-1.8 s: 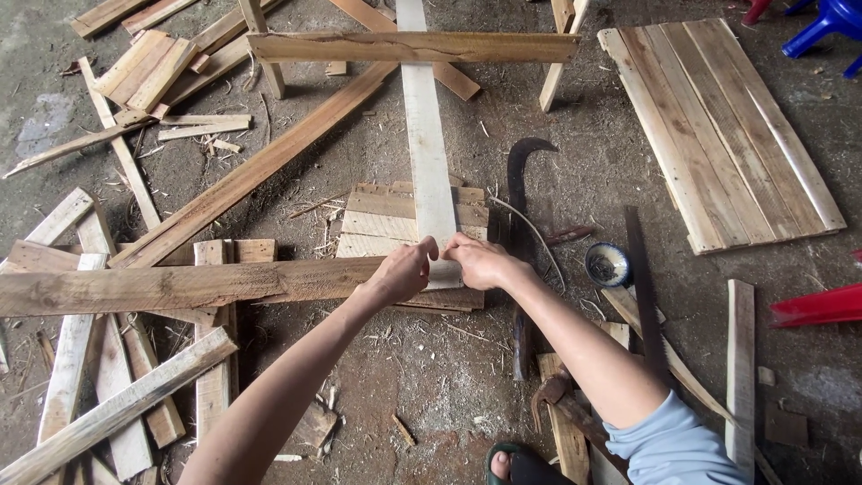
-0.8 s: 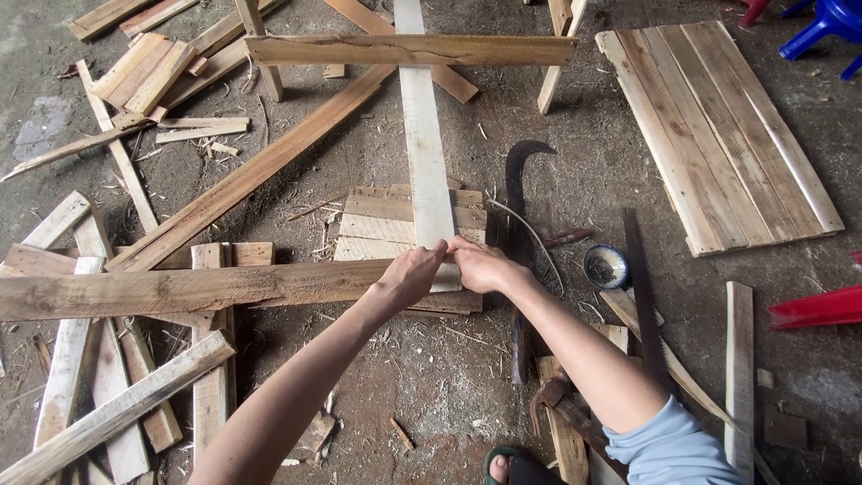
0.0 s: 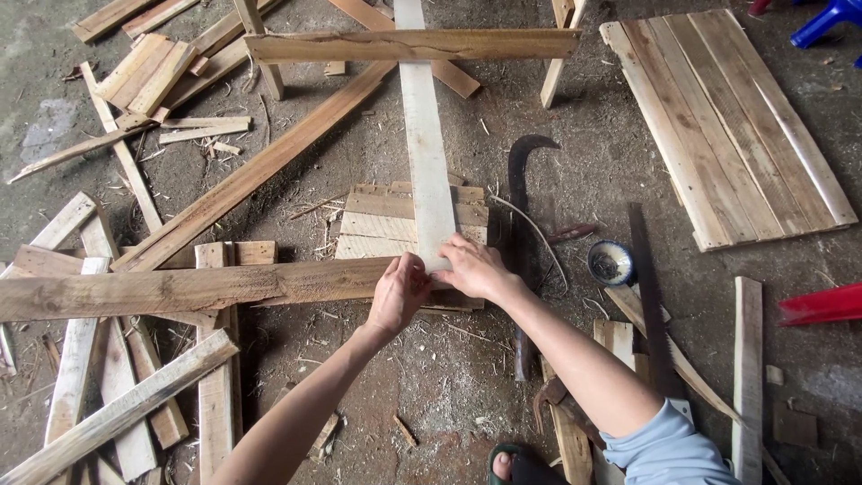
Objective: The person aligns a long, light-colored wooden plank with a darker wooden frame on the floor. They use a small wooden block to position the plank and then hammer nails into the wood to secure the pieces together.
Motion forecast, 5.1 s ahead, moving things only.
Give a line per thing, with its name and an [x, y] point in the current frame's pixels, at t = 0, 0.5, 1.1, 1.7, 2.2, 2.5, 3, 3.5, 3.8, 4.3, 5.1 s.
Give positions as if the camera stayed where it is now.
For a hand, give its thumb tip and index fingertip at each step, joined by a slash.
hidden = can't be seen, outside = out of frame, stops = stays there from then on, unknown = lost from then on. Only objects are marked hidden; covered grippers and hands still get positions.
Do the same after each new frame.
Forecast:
claw hammer with wooden handle: [568, 408] [568, 408] [568, 408] [568, 408] [568, 408] [568, 408] [570, 403] [479, 296] [436, 286] [430, 283] [440, 282]
left hand: [429, 288]/[420, 271] [429, 289]/[420, 270] [425, 288]/[423, 278] [429, 289]/[422, 284] [430, 291]/[422, 288] [429, 290]/[422, 288] [433, 289]/[425, 282] [433, 290]/[425, 286] stops
right hand: [436, 276]/[440, 262] [431, 279]/[441, 264] [431, 277]/[442, 262] [431, 277]/[441, 262] [493, 248]/[491, 230] [622, 352]/[625, 348] [570, 425]/[586, 406] [487, 320]/[480, 294] [448, 305]/[448, 285] [444, 303]/[445, 290] [448, 308]/[452, 291]

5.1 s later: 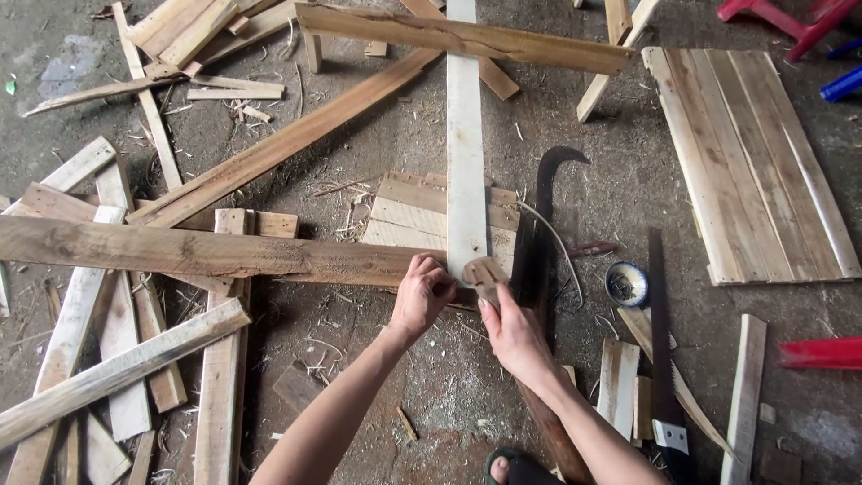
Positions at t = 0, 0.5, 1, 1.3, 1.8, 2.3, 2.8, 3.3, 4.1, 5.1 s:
claw hammer with wooden handle: [488, 282] [491, 289] [492, 283] [495, 277] [478, 283] [492, 278] [490, 281] [491, 282] [478, 277] [508, 262]
left hand: [453, 289]/[449, 287] [443, 285]/[435, 278] [448, 284]/[434, 280] [451, 289]/[438, 284] [451, 288]/[440, 282] [450, 283]/[437, 275] [456, 266]/[448, 256] [454, 270]/[440, 268] [450, 273]/[439, 274] [452, 276]/[437, 274]
right hand: [480, 308]/[483, 291] [480, 311]/[487, 296] [486, 312]/[487, 304] [489, 306]/[486, 299] [476, 310]/[476, 292] [478, 312]/[482, 300] [485, 317]/[486, 302] [486, 315]/[486, 312] [479, 311]/[480, 263] [500, 298]/[498, 299]

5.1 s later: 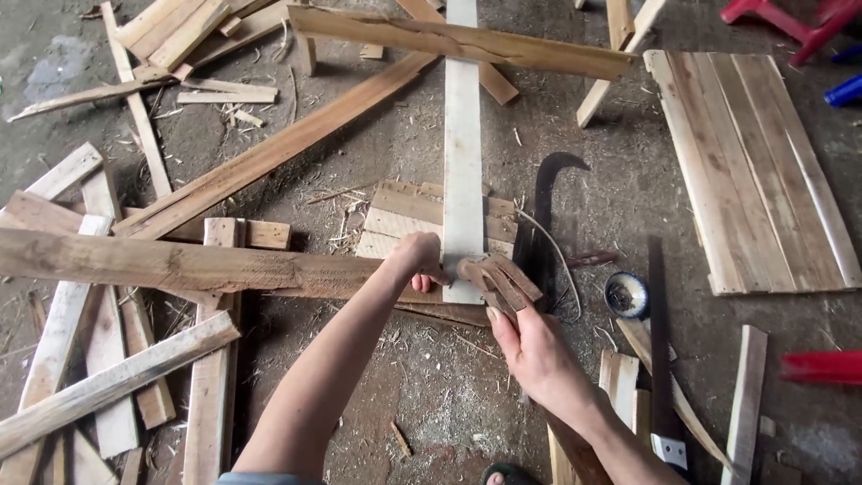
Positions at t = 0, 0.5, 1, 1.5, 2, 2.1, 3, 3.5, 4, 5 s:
claw hammer with wooden handle: [502, 287] [492, 283] [496, 282] [491, 281] [491, 281] [491, 281] [493, 284] [493, 283] [495, 286] [474, 298]
left hand: [446, 286]/[431, 284] [449, 282]/[433, 278] [456, 277]/[447, 266] [452, 280]/[448, 271] [451, 283]/[456, 273] [453, 287]/[458, 278] [446, 288]/[452, 284] [450, 291]/[451, 290] [449, 299]/[447, 294] [448, 301]/[444, 299]
right hand: [494, 315]/[492, 316] [482, 314]/[490, 303] [483, 314]/[494, 308] [480, 312]/[491, 307] [485, 309]/[495, 303] [486, 309]/[495, 303] [489, 309]/[497, 305] [489, 309]/[497, 305] [484, 314]/[494, 304] [472, 323]/[476, 307]

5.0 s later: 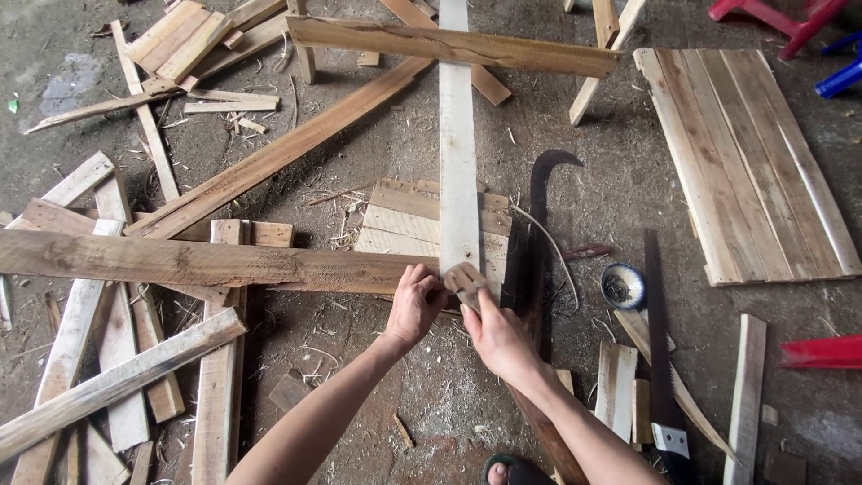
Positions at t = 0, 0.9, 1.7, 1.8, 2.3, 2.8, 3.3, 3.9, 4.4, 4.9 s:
long dark brown wooden plank: [221, 264] [221, 264] [221, 264] [221, 264] [221, 264] [221, 264] [216, 266] [238, 264] stops
left hand: [445, 294]/[441, 292] [443, 289]/[442, 289] [442, 289]/[443, 289] [444, 290]/[444, 291] [443, 289]/[443, 290] [445, 292]/[441, 291] [400, 282]/[372, 249] [458, 208]/[434, 200] [459, 171]/[445, 168] [419, 197]/[420, 188]
right hand: [465, 310]/[470, 296] [469, 307]/[468, 311] [477, 307]/[475, 304] [470, 310]/[470, 309] [476, 314]/[475, 311] [466, 312]/[476, 305] [468, 314]/[480, 300] [474, 311]/[480, 303] [476, 313]/[487, 297] [478, 310]/[479, 309]

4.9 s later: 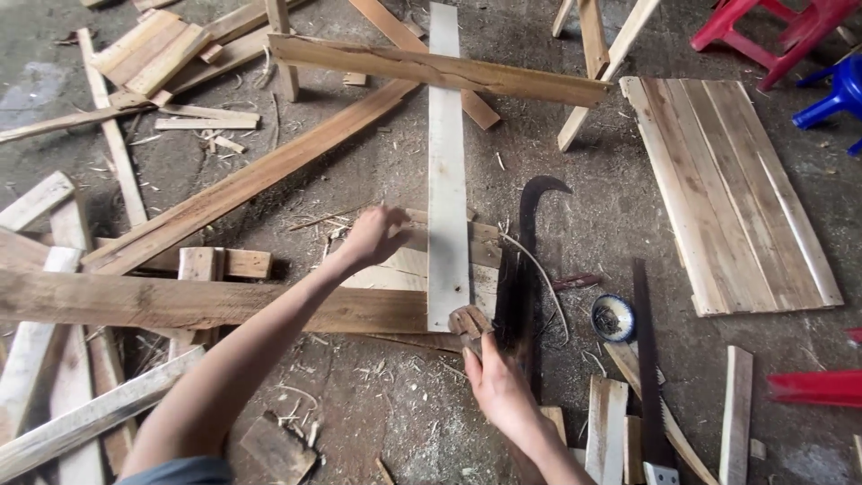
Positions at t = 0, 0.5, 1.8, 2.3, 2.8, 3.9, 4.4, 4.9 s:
claw hammer with wooden handle: [471, 329] [472, 331] [466, 325] [468, 328] [464, 332] [460, 327] [476, 331] [447, 325]
long dark brown wooden plank: [209, 304] [167, 312] [194, 276] stops
left hand: [406, 231]/[407, 220] [322, 338]/[330, 286] [385, 285]/[392, 264] [452, 267]/[440, 220] [462, 265]/[453, 227] [451, 261]/[448, 231] [442, 262]/[446, 231] [437, 270]/[443, 232]
right hand: [468, 355]/[469, 354] [468, 356]/[470, 358] [458, 353]/[471, 339] [458, 358]/[470, 342] [462, 356]/[462, 362] [458, 351]/[454, 353] [462, 348]/[458, 315] [448, 354]/[445, 354]

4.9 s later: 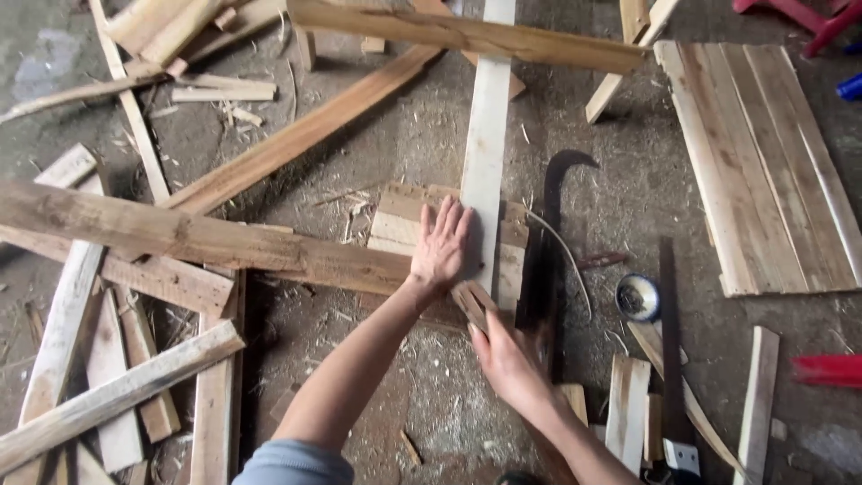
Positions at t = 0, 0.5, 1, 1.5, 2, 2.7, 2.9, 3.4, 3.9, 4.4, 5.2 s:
claw hammer with wooden handle: [475, 306] [491, 302] [495, 305] [490, 303] [489, 303] [490, 304] [490, 305] [489, 304] [490, 307] [490, 309] [479, 314]
long dark brown wooden plank: [229, 244] [229, 244] [229, 244] [229, 244] [229, 244] [229, 244] [229, 244] [229, 244] [229, 244] [215, 256] [209, 261]
left hand: [460, 250]/[467, 211] [452, 246]/[467, 211] [450, 252]/[453, 238] [452, 298]/[452, 288] [452, 288]/[455, 285] [452, 300]/[454, 296] [451, 305]/[453, 299] [451, 307]/[455, 291] [450, 307]/[452, 302] stops
right hand: [476, 335]/[473, 334] [488, 327]/[488, 334] [477, 333]/[492, 317] [479, 336]/[491, 322] [479, 335]/[491, 324] [479, 334]/[491, 325] [480, 334]/[492, 325] [479, 334]/[491, 327] [478, 335]/[491, 324] [484, 339]/[492, 327] [475, 342]/[477, 321]

